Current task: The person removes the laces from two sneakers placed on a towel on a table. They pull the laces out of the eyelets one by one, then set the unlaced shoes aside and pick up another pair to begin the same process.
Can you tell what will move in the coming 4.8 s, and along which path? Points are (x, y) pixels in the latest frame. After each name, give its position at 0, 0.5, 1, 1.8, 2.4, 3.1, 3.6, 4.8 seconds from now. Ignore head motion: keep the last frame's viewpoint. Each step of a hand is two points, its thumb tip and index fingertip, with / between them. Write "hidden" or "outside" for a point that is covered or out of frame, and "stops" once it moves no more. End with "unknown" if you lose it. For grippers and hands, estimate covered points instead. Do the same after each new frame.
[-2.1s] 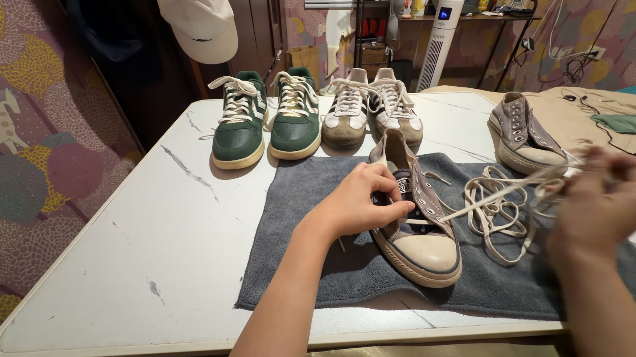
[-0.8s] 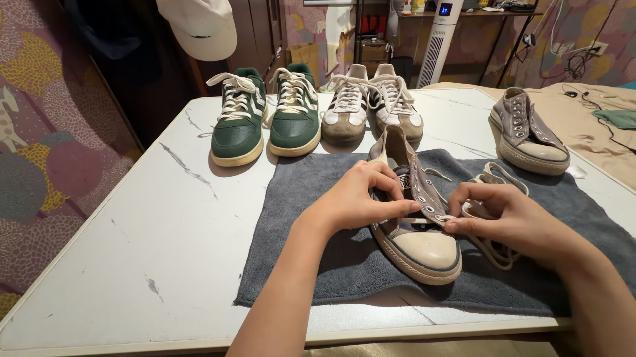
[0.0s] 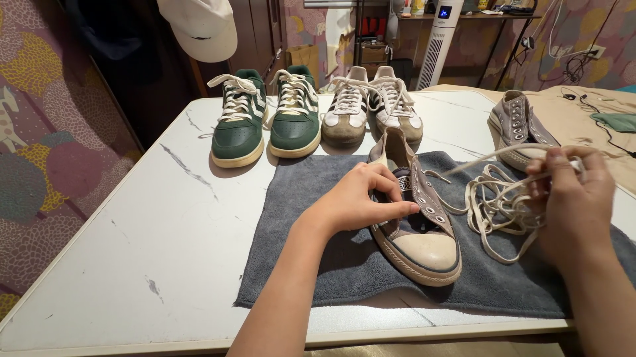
grey canvas sneaker: (412, 212) (413, 212) (409, 198) (391, 162) (439, 153) (477, 130) (467, 123) (467, 125)
bunch of white shoelaces: (502, 206) (488, 206) (491, 216) (513, 194) (513, 194) (513, 194) (513, 194) (465, 207)
left hand: (414, 215)/(396, 217) (419, 200)/(401, 209) (397, 153)/(381, 182) (358, 125)/(355, 157) (368, 131)/(374, 117) unknown
right hand: (548, 152)/(548, 157) (453, 198)/(460, 190) (475, 193)/(482, 188) (416, 212)/(424, 170) (478, 191)/(478, 154) (501, 136)/(485, 132) (484, 138)/(501, 126) (470, 237)/(454, 223)

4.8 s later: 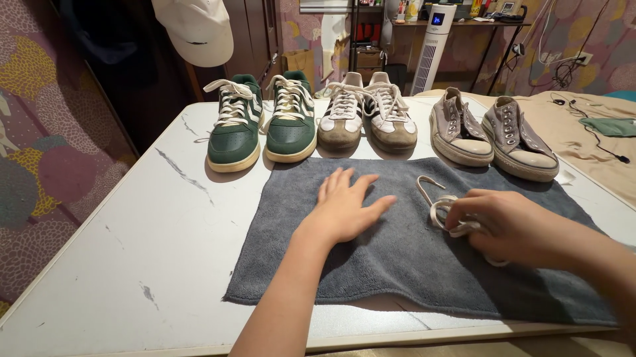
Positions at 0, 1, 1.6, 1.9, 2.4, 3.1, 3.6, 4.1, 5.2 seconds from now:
bunch of white shoelaces: (457, 214) (373, 185) (318, 164) (231, 176) (167, 215) (192, 215) stops
white sneaker with black stripes: (389, 115) (389, 115) (389, 115) (389, 115) (389, 115) (389, 115) (389, 115) (389, 115) (408, 94)
left hand: (394, 202)/(376, 172) (369, 179)/(386, 160) (303, 154)/(325, 146) (220, 166)/(236, 160) (145, 214)/(148, 205) (257, 160)/(234, 138) (363, 194)/(344, 170) (357, 199)/(341, 174) (358, 201)/(342, 174)
right hand: (464, 242)/(449, 228) (391, 190)/(370, 178) (418, 190)/(399, 191) (383, 227)/(373, 200) (370, 238)/(358, 204) (370, 243)/(356, 207) (371, 246)/(360, 209) (407, 146)/(408, 138) (418, 102)/(408, 127)

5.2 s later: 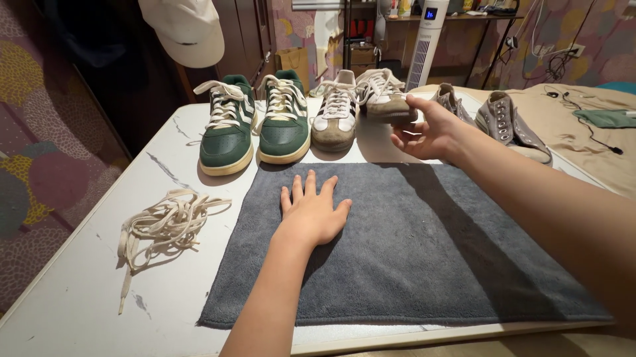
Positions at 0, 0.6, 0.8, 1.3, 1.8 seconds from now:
white sneaker with black stripes: (386, 98) (403, 126) (405, 163) (392, 195) (386, 205)
left hand: (347, 203)/(331, 176) (345, 202)/(329, 173) (349, 186)/(332, 161) (410, 185)/(357, 145) (396, 188)/(355, 148)
right hand: (407, 100)/(397, 126) (440, 153)/(429, 166) (453, 207)/(436, 217) (436, 223)/(448, 258) (420, 210)/(439, 229)

